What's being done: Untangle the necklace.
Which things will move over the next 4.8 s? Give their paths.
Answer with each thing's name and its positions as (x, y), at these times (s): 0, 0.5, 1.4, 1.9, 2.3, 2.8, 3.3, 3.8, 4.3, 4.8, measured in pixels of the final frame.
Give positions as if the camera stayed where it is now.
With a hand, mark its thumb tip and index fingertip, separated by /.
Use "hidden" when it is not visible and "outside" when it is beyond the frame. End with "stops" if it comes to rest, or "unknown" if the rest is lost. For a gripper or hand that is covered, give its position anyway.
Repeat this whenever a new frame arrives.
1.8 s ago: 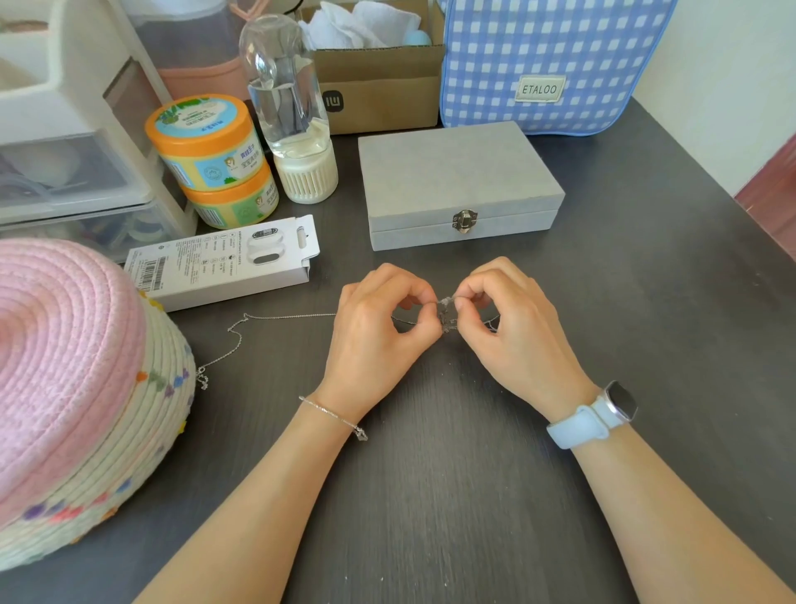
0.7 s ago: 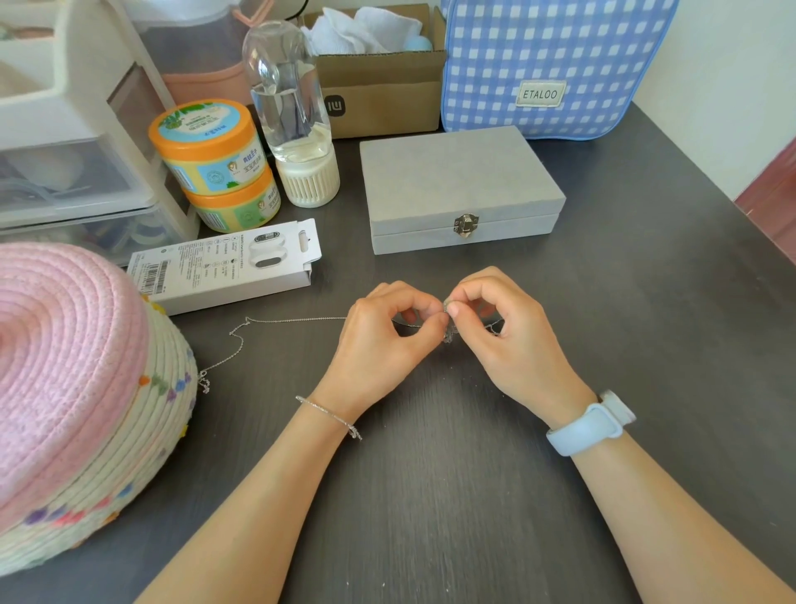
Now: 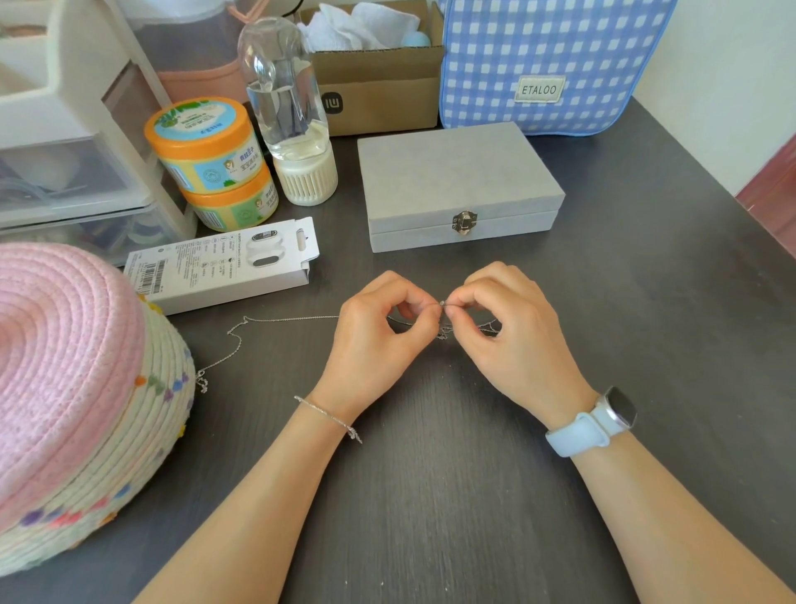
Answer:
left hand: (440, 306)/(438, 317) (426, 306)/(432, 312) (431, 306)/(438, 312) (427, 299)/(431, 306) (436, 298)/(431, 312) (441, 315)/(443, 320) (432, 303)/(436, 309) (424, 297)/(432, 308) (405, 297)/(404, 295) (406, 277)/(396, 283)
right hand: (452, 302)/(448, 310) (471, 298)/(468, 299) (461, 292)/(457, 281) (437, 306)/(435, 314) (452, 290)/(449, 303) (453, 294)/(445, 304) (436, 312)/(428, 303) (466, 307)/(460, 301) (465, 318)/(452, 325) (461, 308)/(466, 323)

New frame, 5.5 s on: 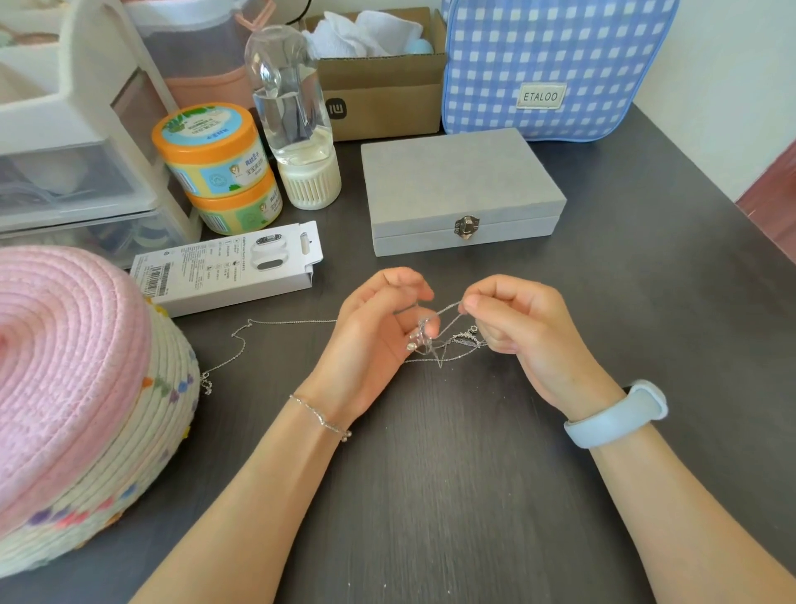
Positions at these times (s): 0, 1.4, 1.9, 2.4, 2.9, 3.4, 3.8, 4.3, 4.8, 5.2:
tangled silver chain necklace: (429, 339) (439, 332) (437, 331) (438, 323) (425, 315) (436, 321) (449, 326) (445, 320) (442, 330) (447, 329)
left hand: (419, 293)/(424, 284) (423, 295)/(432, 277) (426, 296)/(430, 298) (428, 297)/(434, 300) (409, 284)/(413, 276) (429, 291)/(432, 286) (445, 306)/(447, 313) (432, 296)/(434, 309) (438, 298)/(441, 309) (444, 306)/(443, 314)
right hand: (467, 300)/(463, 313) (445, 304)/(447, 315) (472, 288)/(463, 301) (477, 276)/(474, 285) (480, 307)/(456, 316) (443, 310)/(446, 313) (455, 302)/(456, 305) (461, 296)/(456, 310) (448, 310)/(446, 317) (449, 304)/(451, 312)

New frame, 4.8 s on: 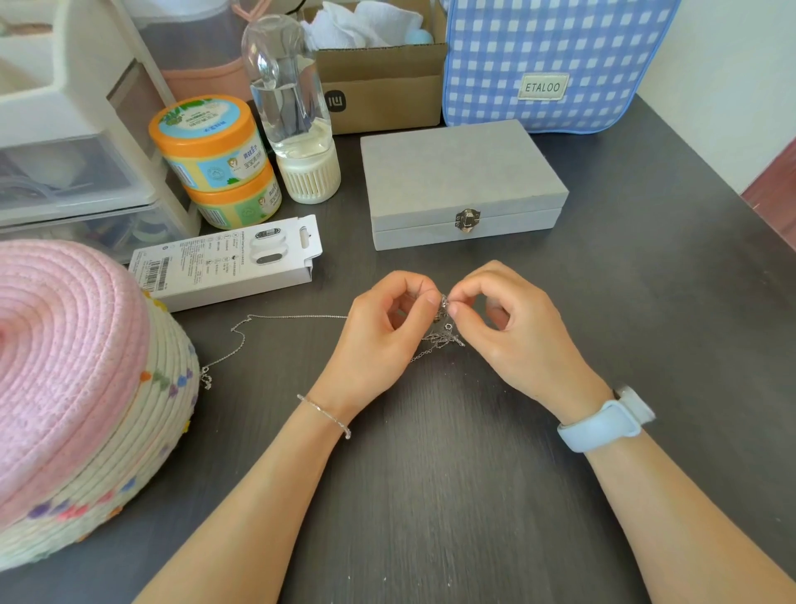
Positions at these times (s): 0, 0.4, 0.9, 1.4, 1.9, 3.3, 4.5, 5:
tangled silver chain necklace: (443, 324) (447, 323) (447, 322) (446, 324) (445, 324) (452, 327) (457, 332) (463, 329)
left hand: (438, 291)/(441, 303) (444, 300)/(443, 307) (436, 305)/(439, 311) (448, 296)/(441, 307) (439, 296)/(437, 300) (431, 297)/(436, 303) (446, 303)/(437, 282) (454, 309)/(456, 314)
right hand: (448, 304)/(447, 311) (449, 297)/(451, 306) (450, 302)/(451, 308) (446, 298)/(449, 304) (457, 299)/(457, 301) (470, 298)/(459, 289) (450, 292)/(452, 297) (461, 277)/(460, 284)

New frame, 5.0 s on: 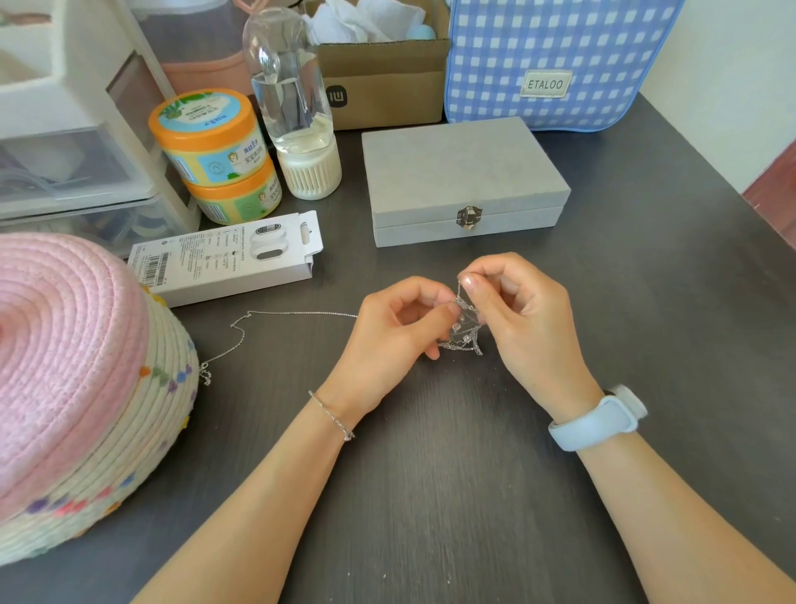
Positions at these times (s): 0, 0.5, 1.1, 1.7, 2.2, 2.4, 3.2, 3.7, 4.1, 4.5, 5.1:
tangled silver chain necklace: (464, 326) (460, 322) (451, 320) (454, 311) (445, 313) (452, 313) (452, 327) (470, 317) (462, 332) (455, 325) (428, 283)
left hand: (455, 306)/(458, 311) (435, 293)/(439, 301) (445, 300)/(438, 308) (425, 265)/(416, 308) (417, 267)/(412, 293) (428, 277)/(422, 281) (443, 306)/(445, 311) (422, 293)/(425, 301) (460, 308)/(465, 307) (396, 269)/(396, 280) (349, 250)/(341, 260)
right hand: (462, 274)/(462, 281) (486, 287)/(462, 301) (460, 300)/(459, 306) (471, 283)/(475, 297) (448, 301)/(448, 309) (457, 294)/(462, 302) (455, 300)/(452, 306) (492, 268)/(491, 275) (463, 280)/(460, 290) (490, 262)/(483, 271) (544, 244)/(538, 206)

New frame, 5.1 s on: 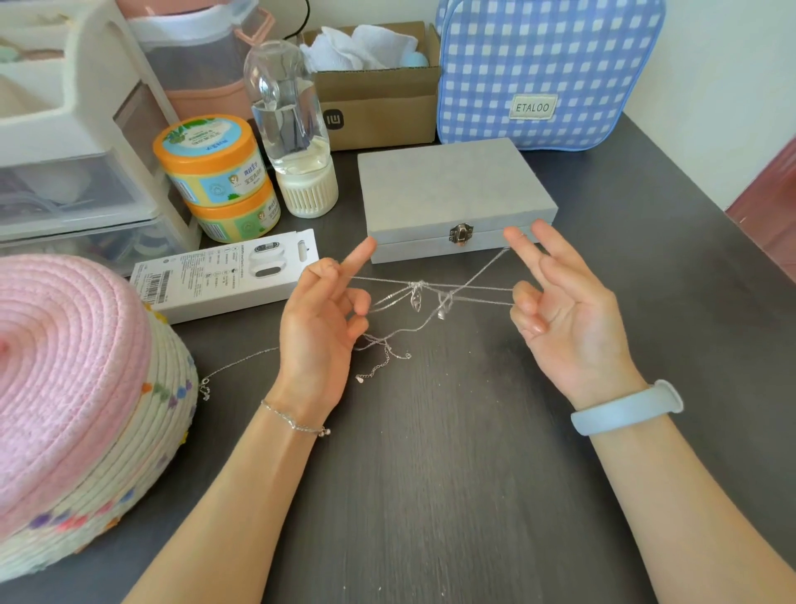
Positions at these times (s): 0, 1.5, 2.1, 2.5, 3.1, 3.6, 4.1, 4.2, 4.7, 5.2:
tangled silver chain necklace: (420, 299) (470, 331) (447, 285) (458, 341) (508, 345) (469, 384) (472, 362) (473, 364) (502, 395) (519, 400)
left hand: (344, 268)/(336, 277) (454, 343)/(441, 330) (362, 283)/(375, 293) (359, 300)/(353, 311) (512, 363)/(522, 347) (459, 329)/(480, 348) (420, 332)/(437, 356) (401, 329)/(421, 357) (325, 327)/(339, 335) (516, 305)/(536, 325)
right hand: (531, 260)/(525, 225) (482, 315)/(489, 325) (600, 246)/(580, 228) (566, 306)/(568, 285) (520, 311)/(503, 295) (541, 328)/(517, 314) (602, 295)/(598, 302) (623, 284)/(636, 289) (636, 290)/(627, 290) (572, 118)/(567, 125)

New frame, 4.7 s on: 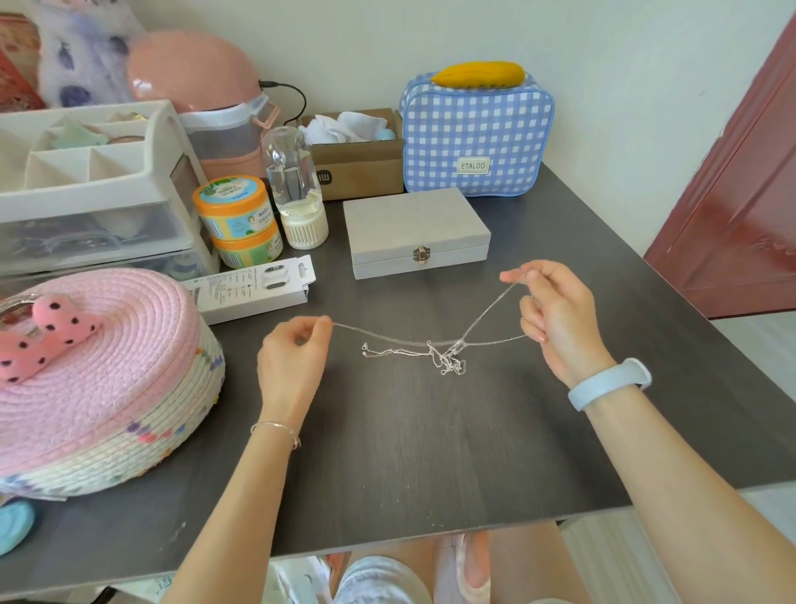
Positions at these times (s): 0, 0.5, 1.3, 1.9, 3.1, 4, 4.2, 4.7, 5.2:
tangled silver chain necklace: (448, 354) (444, 331) (399, 317) (420, 327) (422, 316) (425, 323) (426, 319) (427, 322) (423, 325)
left hand: (321, 313)/(331, 321) (446, 282)/(456, 291) (391, 243)/(396, 252) (415, 324)/(418, 329) (413, 308)/(419, 311) (416, 316)/(416, 325) (404, 313)/(411, 313) (412, 305)/(411, 308) (401, 307)/(404, 308)
right hand: (529, 276)/(519, 274) (450, 170)/(440, 172) (478, 165)/(469, 192) (541, 257)/(529, 259) (430, 317)/(428, 318) (437, 318)/(436, 320) (440, 313)/(439, 313) (435, 309)/(439, 312) (434, 308)/(435, 309)

